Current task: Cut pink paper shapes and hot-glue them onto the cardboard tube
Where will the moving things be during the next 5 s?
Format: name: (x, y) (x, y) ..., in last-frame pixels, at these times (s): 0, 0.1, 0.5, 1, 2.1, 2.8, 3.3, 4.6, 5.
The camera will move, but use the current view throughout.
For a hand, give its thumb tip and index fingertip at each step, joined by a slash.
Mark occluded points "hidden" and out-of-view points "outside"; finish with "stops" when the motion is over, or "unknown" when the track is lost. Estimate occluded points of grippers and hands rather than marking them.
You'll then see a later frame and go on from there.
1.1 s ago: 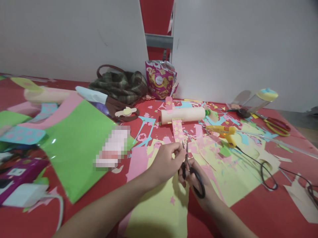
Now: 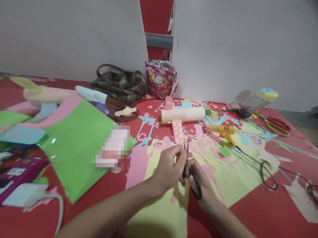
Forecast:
black-handled scissors: (189, 169) (189, 169) (189, 169) (189, 169) (200, 159) (196, 161) stops
small pink paper shape: (185, 147) (185, 147) (185, 148) (185, 148) (188, 161) (184, 167) stops
left hand: (187, 153)/(183, 164) (187, 152)/(184, 165) (186, 153)/(184, 164) (186, 153)/(184, 164) (187, 162)/(182, 169) (143, 150)/(142, 153) (143, 151)/(144, 155) unknown
right hand: (190, 176)/(187, 175) (190, 176)/(187, 175) (190, 175)/(188, 174) (190, 176)/(188, 175) (189, 164)/(197, 161) (186, 167)/(194, 162) stops

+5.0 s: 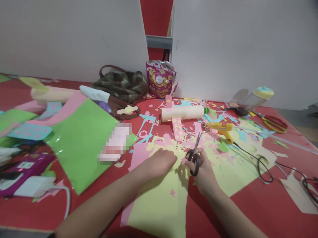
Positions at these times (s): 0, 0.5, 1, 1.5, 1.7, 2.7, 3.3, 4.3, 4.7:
black-handled scissors: (194, 156) (193, 158) (187, 164) (187, 161) (188, 161) (182, 163) (181, 164) (186, 159) (185, 161)
small pink paper shape: (184, 161) (182, 163) (178, 167) stops
small yellow paper scrap: hidden (175, 158) (176, 161) (176, 163) (177, 164) hidden hidden hidden hidden
left hand: (170, 163)/(169, 169) (173, 158)/(172, 161) (175, 163)/(175, 162) (176, 162)/(178, 166) (179, 165)/(181, 168) (178, 168)/(185, 166) (176, 171)/(183, 172) (178, 163)/(180, 158) (180, 167)/(181, 160)
right hand: (186, 161)/(193, 156) (183, 163)/(194, 159) (178, 169)/(189, 162) (180, 167)/(191, 160) (181, 166)/(190, 160) (184, 168)/(189, 164) (183, 169)/(189, 166) (183, 165)/(194, 162) (181, 168)/(192, 162)

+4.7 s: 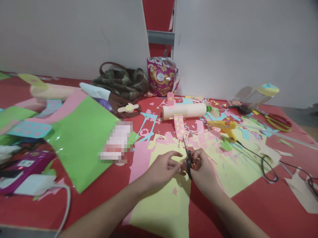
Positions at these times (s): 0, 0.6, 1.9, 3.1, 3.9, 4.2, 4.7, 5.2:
left hand: (183, 165)/(184, 159) (181, 166)/(179, 173) (181, 160)/(179, 170) (181, 161)/(179, 172) (181, 165)/(180, 175) (181, 166)/(180, 177) (181, 162)/(179, 173) (178, 162)/(179, 174)

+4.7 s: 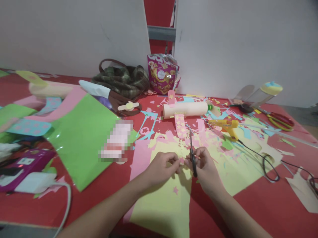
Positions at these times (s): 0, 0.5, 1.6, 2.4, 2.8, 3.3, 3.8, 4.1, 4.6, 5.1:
black-handled scissors: (193, 157) (192, 158) (190, 159) (189, 160) (186, 161) (188, 161) stops
small pink paper shape: (182, 161) (181, 162) (170, 134) (174, 128) (174, 126) (177, 131) (180, 135) (183, 136) (184, 138) (185, 139)
small yellow paper scrap: (181, 162) (180, 163) (171, 135) (175, 129) (175, 128) (178, 131) (181, 135) (184, 137) (185, 139) (185, 139)
left hand: (182, 161)/(180, 172) (179, 161)/(180, 173) (171, 135)/(169, 147) (176, 128)/(172, 141) (175, 126)/(171, 138) (179, 131)/(174, 144) (183, 136)/(177, 148) (183, 138)/(178, 149) stops
right hand: (185, 161)/(198, 158) (184, 164)/(197, 158) (189, 161)/(190, 160) (190, 162)/(189, 161) (184, 162)/(191, 162) (193, 171)/(189, 163) (193, 170)/(189, 164) stops

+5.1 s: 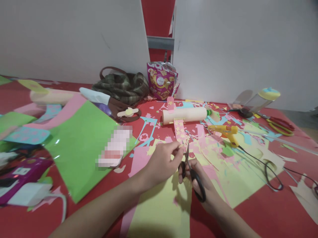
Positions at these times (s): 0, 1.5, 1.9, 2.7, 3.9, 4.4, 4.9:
black-handled scissors: (189, 171) (188, 171) (189, 171) (189, 172) (190, 176) (191, 180) (190, 181)
small pink paper shape: (184, 147) (183, 147) (183, 147) (184, 147) (186, 152) (187, 154) (187, 157)
left hand: (183, 148)/(178, 160) (183, 149)/(178, 160) (183, 149)/(177, 162) (184, 151)/(179, 163) (183, 155)/(179, 169) (183, 158)/(179, 172) (184, 160)/(182, 173)
right hand: (195, 181)/(188, 174) (193, 178)/(190, 175) (192, 178)/(190, 175) (193, 178)/(191, 175) (190, 178)/(187, 179) (187, 179)/(184, 180) (185, 183)/(183, 181)

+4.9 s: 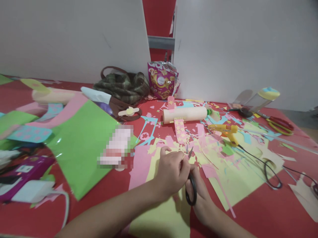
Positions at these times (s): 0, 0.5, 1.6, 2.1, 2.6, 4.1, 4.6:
black-handled scissors: (190, 178) (189, 178) (202, 164) (202, 162) (197, 163) (189, 171) (189, 171)
small pink paper shape: (188, 155) (188, 155) (190, 167) (191, 164) (187, 152) (185, 147) (185, 147)
small yellow paper scrap: hidden hidden (190, 168) (191, 164) (188, 152) (186, 147) (186, 147)
left hand: (184, 158)/(182, 170) (184, 158)/(183, 170) (184, 167)/(178, 173) (188, 165)/(183, 172) (186, 155)/(177, 162) (181, 152)/(176, 159) (182, 151)/(175, 159)
right hand: (185, 180)/(183, 179) (185, 178)/(183, 179) (188, 168)/(199, 162) (191, 165)/(201, 162) (191, 168)/(197, 165) (196, 183)/(188, 176) (198, 183)/(188, 176)

